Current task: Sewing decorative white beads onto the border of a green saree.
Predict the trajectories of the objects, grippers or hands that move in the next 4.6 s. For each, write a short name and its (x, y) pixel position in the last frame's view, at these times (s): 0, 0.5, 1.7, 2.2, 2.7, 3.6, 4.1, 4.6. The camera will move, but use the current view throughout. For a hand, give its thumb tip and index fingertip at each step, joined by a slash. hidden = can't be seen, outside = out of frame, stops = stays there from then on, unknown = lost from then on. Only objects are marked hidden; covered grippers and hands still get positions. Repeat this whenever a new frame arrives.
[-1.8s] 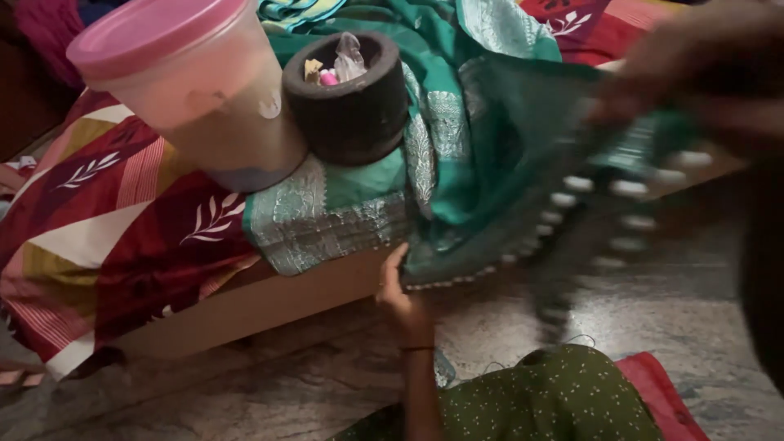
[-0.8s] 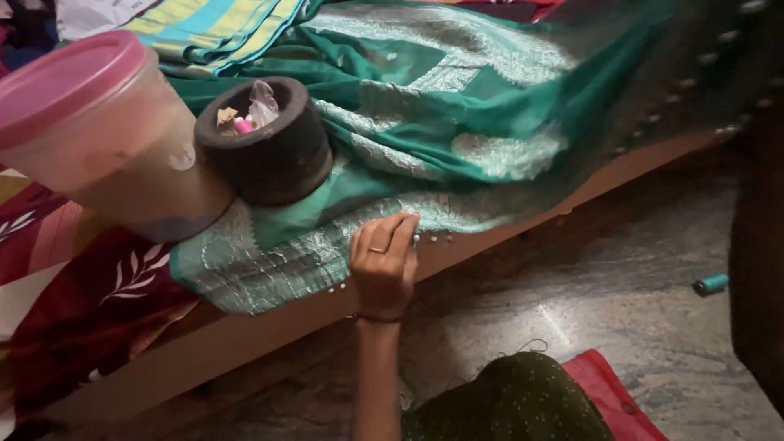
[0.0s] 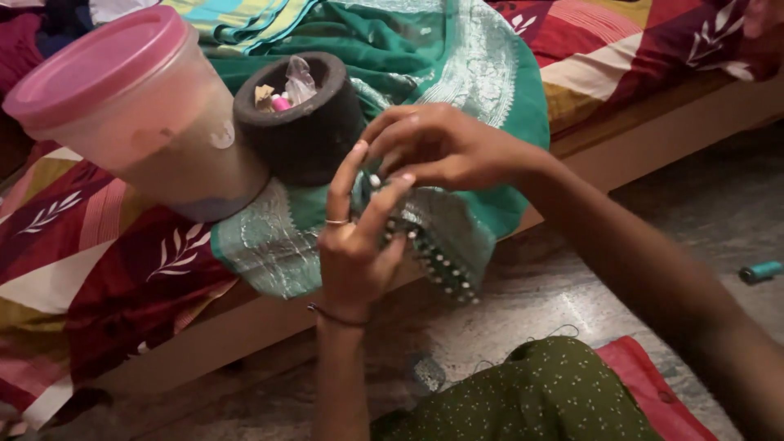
green saree with silver border and white beads: (410, 104) (386, 130) (397, 82) (401, 83) (401, 89) (396, 108) (395, 120) (410, 124)
left hand: (400, 222)/(402, 174) (415, 208)/(423, 195) (390, 158)/(388, 120) (397, 162)/(392, 132) (390, 156)/(376, 156) (386, 174)/(374, 159) (386, 178)/(378, 163) (394, 179)/(385, 161)
right hand: (397, 184)/(377, 166) (508, 220)/(491, 226) (501, 49)/(487, 59) (499, 60)/(499, 47) (504, 62)/(491, 48) (503, 69)/(488, 61) (509, 76)/(489, 65) (529, 85)/(510, 71)

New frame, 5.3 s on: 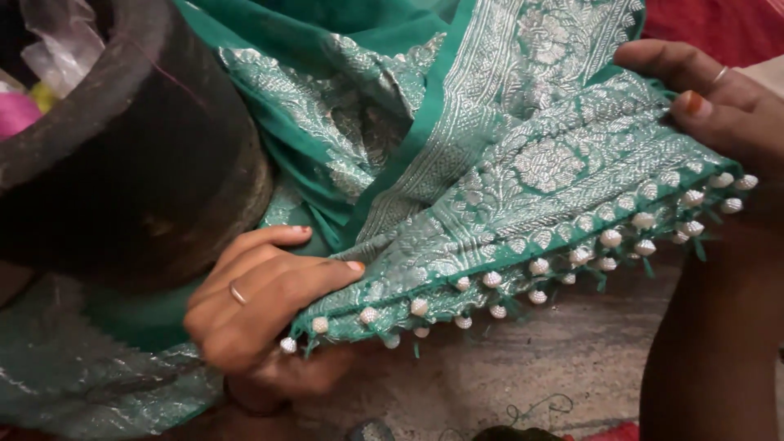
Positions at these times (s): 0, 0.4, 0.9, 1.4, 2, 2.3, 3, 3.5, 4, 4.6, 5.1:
green saree with silver border and white beads: (410, 172) (418, 176) (427, 169) (426, 189) (398, 251) (397, 212) (373, 242) (523, 180) (458, 140) (447, 148) (553, 146)
left hand: (379, 313)/(350, 261) (392, 305)/(358, 258) (373, 293)/(365, 241) (340, 329)/(344, 268) outside/(441, 386) outside/(432, 405) (753, 348)/(685, 320) (718, 262)/(729, 165) outside outside (603, 92)/(587, 22)
right hand: (673, 107)/(621, 66) (677, 109)/(632, 71) (696, 110)/(647, 76) (693, 129)/(638, 85) (704, 223)/(676, 190) (687, 339)/(683, 304) (688, 319)/(680, 279) outside outside outside unknown

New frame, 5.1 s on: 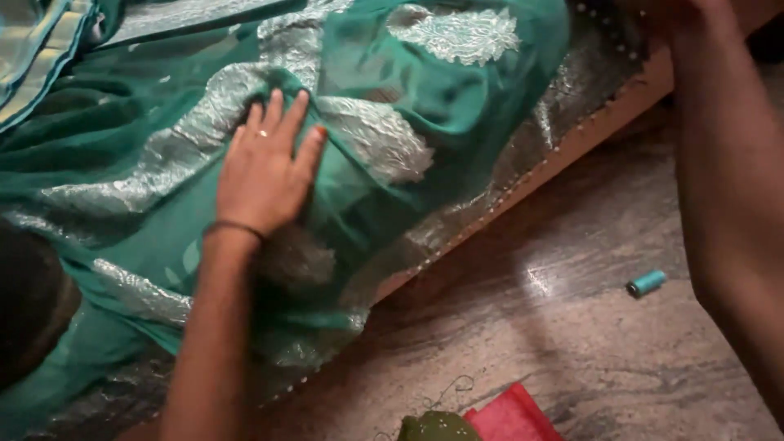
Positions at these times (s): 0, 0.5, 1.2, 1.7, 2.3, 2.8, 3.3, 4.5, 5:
green saree with silver border and white beads: (312, 178) (321, 182) (317, 161) (311, 195) (320, 192) (312, 230) (300, 229) (212, 285) (246, 284)
left hand: (321, 135)/(301, 89) (308, 86)/(295, 96) (322, 184)/(281, 143) (100, 309)/(97, 287) (367, 225)/(353, 193) (153, 341)/(138, 303) (266, 189)/(240, 196) (262, 350)/(211, 321) (370, 374)/(355, 354)

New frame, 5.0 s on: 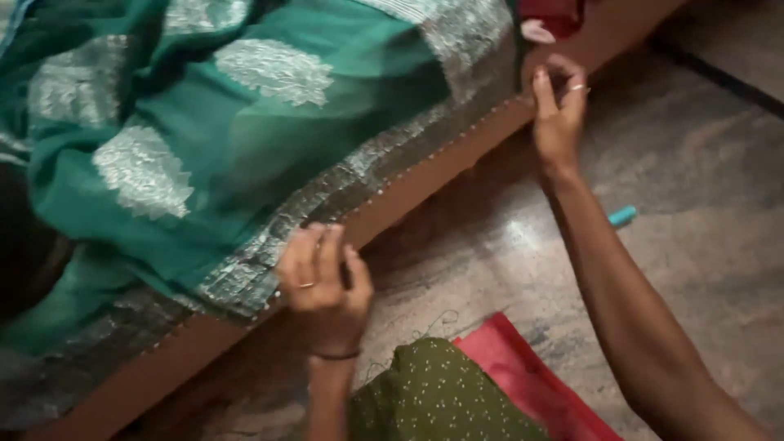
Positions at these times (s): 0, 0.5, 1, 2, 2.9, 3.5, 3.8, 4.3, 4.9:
green saree with silver border and white beads: (233, 153) (248, 139) (300, 127) (289, 119) (281, 116) (283, 108) (287, 119) (291, 109) (289, 109)
left hand: (343, 247)/(330, 225) (341, 225)/(352, 200) (421, 167)/(444, 148) (420, 147)/(464, 120) (420, 166)/(473, 125) (407, 173)/(460, 126) (407, 173)/(460, 133) (409, 159)/(479, 114) (420, 169)/(500, 118)
right hand: (538, 77)/(542, 58) (567, 96)/(520, 99) (617, 104)/(571, 107) (566, 143)/(558, 130) (569, 152)/(550, 149) (612, 116)/(570, 111) (614, 115)/(591, 110) (624, 97)/(596, 95) (618, 94)/(596, 87)

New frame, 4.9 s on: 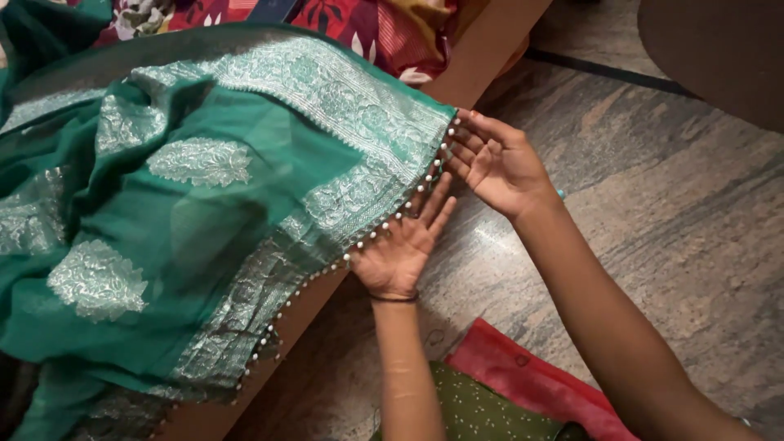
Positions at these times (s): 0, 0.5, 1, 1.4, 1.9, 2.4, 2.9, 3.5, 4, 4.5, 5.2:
green saree with silver border and white beads: (202, 214) (200, 220) (210, 220) (213, 218) (216, 219) (223, 217) (219, 213) (224, 209) (226, 205) (228, 208) (222, 214)
left hand: (337, 226)/(392, 161) (341, 230)/(394, 167) (348, 233)/(401, 175) (347, 235)/(405, 175) (353, 218)/(412, 167) (356, 217)/(413, 168) (392, 226)/(405, 195) (429, 196)/(430, 184) (421, 199)/(420, 188) (433, 198)/(434, 187) (440, 197)/(451, 182)
right hand: (478, 114)/(462, 113) (472, 153)/(463, 149) (437, 186)/(442, 175) (446, 180)/(449, 178) (475, 155)/(462, 159) (473, 126)/(456, 128) (476, 126)/(468, 127) stops

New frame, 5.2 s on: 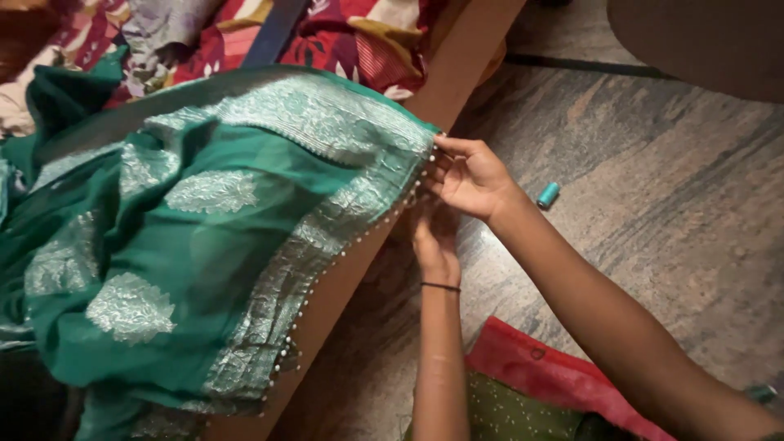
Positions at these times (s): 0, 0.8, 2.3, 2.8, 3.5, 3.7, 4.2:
green saree with silver border and white beads: (208, 245) (209, 248) (180, 286) (187, 298) (195, 291) (199, 289) (201, 276)
left hand: (418, 206)/(426, 191) (329, 233)/(362, 188) (306, 270)/(354, 211) (302, 269)/(351, 214) (292, 299)/(297, 273) (283, 316)/(293, 281) (320, 276)/(315, 270)
right hand: (442, 139)/(433, 136) (438, 125)/(428, 125) (412, 159)/(397, 162) (418, 156)/(408, 159) (428, 149)/(419, 153) stops

